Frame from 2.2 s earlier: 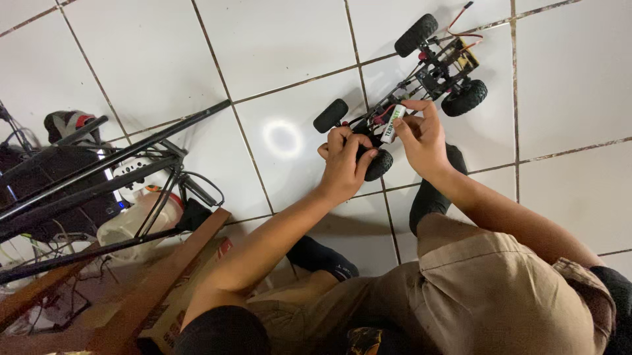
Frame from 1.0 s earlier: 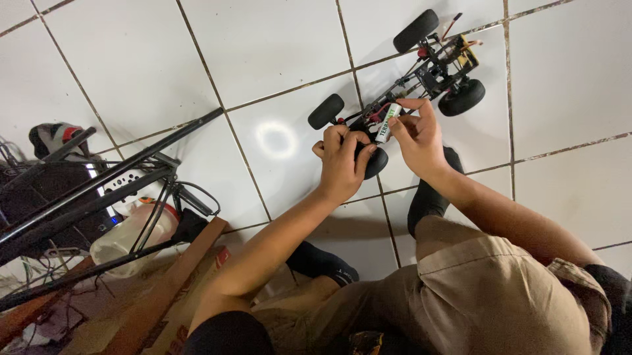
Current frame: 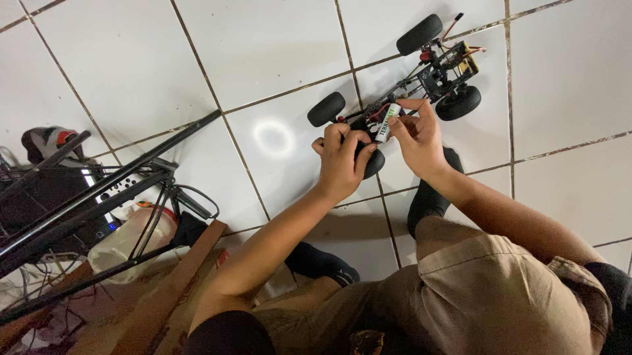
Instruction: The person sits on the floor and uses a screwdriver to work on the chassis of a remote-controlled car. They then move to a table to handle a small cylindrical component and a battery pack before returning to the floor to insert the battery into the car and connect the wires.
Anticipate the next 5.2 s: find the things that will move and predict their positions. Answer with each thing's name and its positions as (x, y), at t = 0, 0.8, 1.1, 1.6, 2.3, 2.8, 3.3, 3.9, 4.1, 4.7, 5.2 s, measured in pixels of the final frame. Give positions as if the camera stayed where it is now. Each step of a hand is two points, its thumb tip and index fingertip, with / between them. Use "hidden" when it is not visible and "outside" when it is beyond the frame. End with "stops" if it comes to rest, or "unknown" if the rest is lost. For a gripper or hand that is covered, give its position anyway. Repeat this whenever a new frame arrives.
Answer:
black RC car chassis: (399, 95) (399, 93) (398, 95) (400, 95) (399, 94) (399, 95) (399, 96) (390, 107) (388, 111) stops
small white tube with green label: (388, 122) (385, 123) (386, 122) (387, 121) (387, 120) (387, 121) (386, 121) (382, 132) (407, 141) (468, 92) (525, 47)
left hand: (374, 148)/(367, 140) (374, 149)/(367, 140) (374, 150)/(368, 142) (373, 147)/(367, 140) (374, 145)/(368, 137) (374, 147)/(368, 139) (372, 147)/(367, 139) (367, 165)/(352, 130) (367, 169)/(351, 134) (361, 155)/(338, 119) (394, 147)/(377, 104)
right hand: (392, 120)/(400, 105) (390, 120)/(398, 104) (390, 119)/(398, 104) (391, 119)/(399, 103) (392, 117)/(399, 102) (391, 118)/(399, 103) (390, 119)/(397, 103) (388, 134)/(393, 105) (415, 139)/(412, 113) (475, 54)/(477, 59) (497, 43)/(502, 29)

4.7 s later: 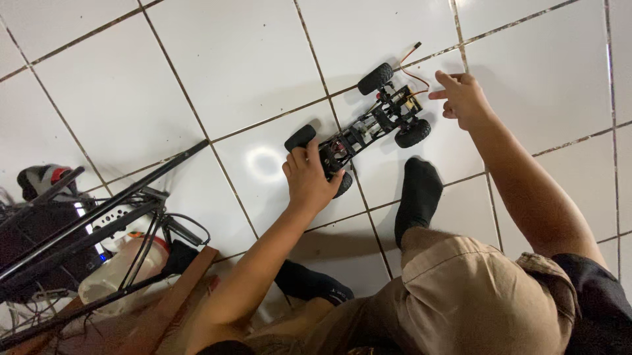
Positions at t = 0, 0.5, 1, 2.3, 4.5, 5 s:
black RC car chassis: (361, 131) (362, 132) (359, 129) (355, 133) (465, 56) (442, 77)
small white tube with green label: (434, 109) (479, 67) (477, 94) (519, 153) hidden hidden
left hand: (343, 173)/(317, 140) (372, 163)/(352, 124) (357, 136)/(352, 116) (353, 151)/(344, 125) (456, 65)/(453, 47) (424, 86)/(421, 79)
right hand: (439, 75)/(442, 80) (454, 65)/(457, 53) (455, 91)/(457, 78) (505, 144)/(504, 139) unknown

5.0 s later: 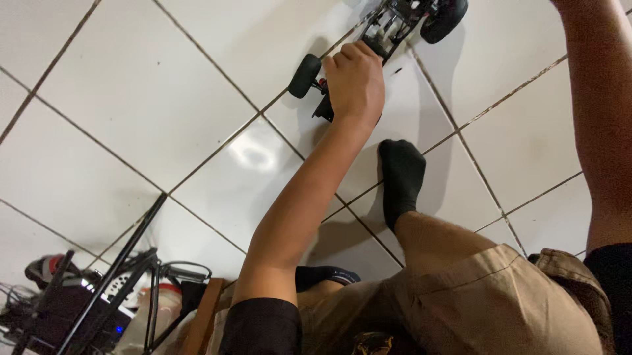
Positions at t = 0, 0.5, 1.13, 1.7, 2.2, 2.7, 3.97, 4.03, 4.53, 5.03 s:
black RC car chassis: (373, 47) (327, 109) (267, 205) (272, 184) (317, 101) outside (281, 200) stops
small white tube with green label: hidden hidden (339, 172) (363, 128) (488, 86) (592, 52) hidden hidden (215, 282) outside
left hand: (358, 64)/(351, 57) (317, 134)/(304, 129) (253, 237)/(242, 227) (272, 225)/(248, 215) (317, 151)/(293, 137) (373, 51)/(348, 29) (274, 252)/(245, 241) (285, 267)/(252, 255) outside outside

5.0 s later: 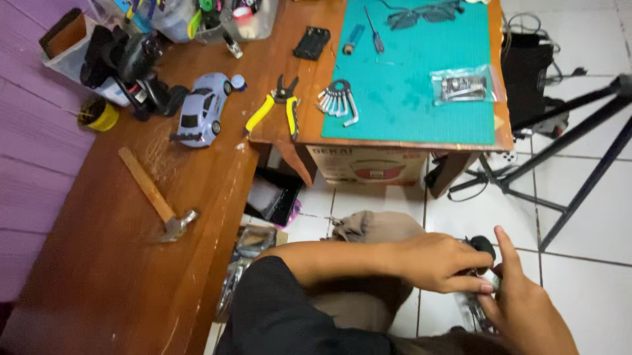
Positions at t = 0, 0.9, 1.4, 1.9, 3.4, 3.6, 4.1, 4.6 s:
small white tube with green label: (490, 280) (252, 5) (247, 11) (246, 9) hidden hidden (256, 20) (256, 20)
left hand: (487, 292)/(485, 275) (240, 0)/(240, 7) (244, 6)/(239, 5) (249, 10)/outside (368, 309)/(362, 306) (318, 278)/(314, 277) (304, 83)/(300, 80) (387, 74)/(386, 71)

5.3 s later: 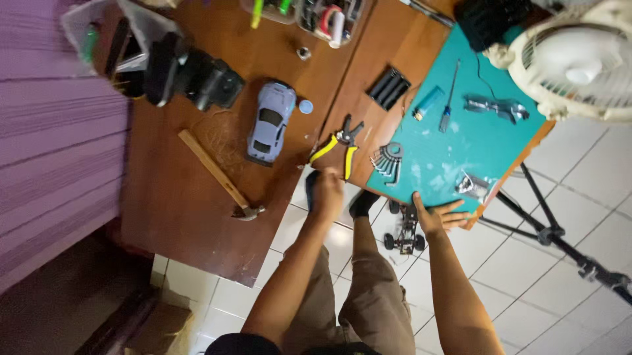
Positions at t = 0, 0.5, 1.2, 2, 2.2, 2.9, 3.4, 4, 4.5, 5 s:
hex key set on ring holder: (388, 161) (388, 161) (388, 161) (388, 161) (388, 156) (386, 209) (383, 224) (376, 228) (372, 237) (361, 244)
small thin hex key: hidden (280, 175) (281, 174) (320, 206) (330, 215) (358, 209) (375, 222) (371, 222) hidden hidden
left hand: (338, 173)/(337, 171) (278, 178)/(281, 175) (279, 176)/(283, 174) (322, 206)/(324, 203) (326, 216)/(329, 214) (352, 214)/(350, 210) (371, 222)/(369, 218) (366, 224)/(363, 222) (359, 232)/(351, 226) (346, 236)/(340, 238)
right hand: (413, 192)/(465, 201) (410, 188)/(461, 198) (410, 187)/(468, 198) (379, 169)/(407, 144) (376, 171)/(402, 142) (387, 211)/(392, 200) (381, 230)/(386, 219) (373, 236)/(380, 225) (371, 240)/(374, 228) (359, 250)/(363, 238)

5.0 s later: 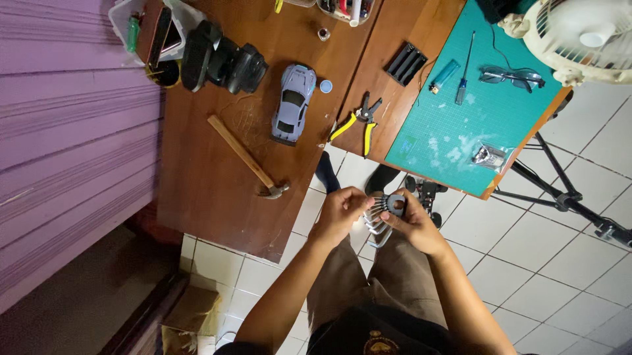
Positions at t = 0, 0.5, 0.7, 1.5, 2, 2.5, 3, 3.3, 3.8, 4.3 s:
hex key set on ring holder: (384, 212) (382, 219) (379, 228) (343, 321) (356, 349) (396, 304) (412, 300) (423, 310) (397, 319) (386, 334)
small thin hex key: hidden hidden hidden hidden hidden (361, 353) outside outside hidden hidden
left hand: (372, 201)/(367, 204) (363, 224)/(359, 215) (360, 238)/(354, 231) (314, 351)/(307, 339) outside/(326, 349) outside/(357, 347) outside/(367, 350) outside outside outside
right hand: (384, 215)/(387, 204) (382, 220)/(383, 208) (378, 233)/(376, 220) (334, 344)/(343, 327) outside (386, 327)/(403, 312) (406, 322)/(417, 302) (422, 334)/(429, 313) (392, 344)/(396, 320) outside/(389, 342)

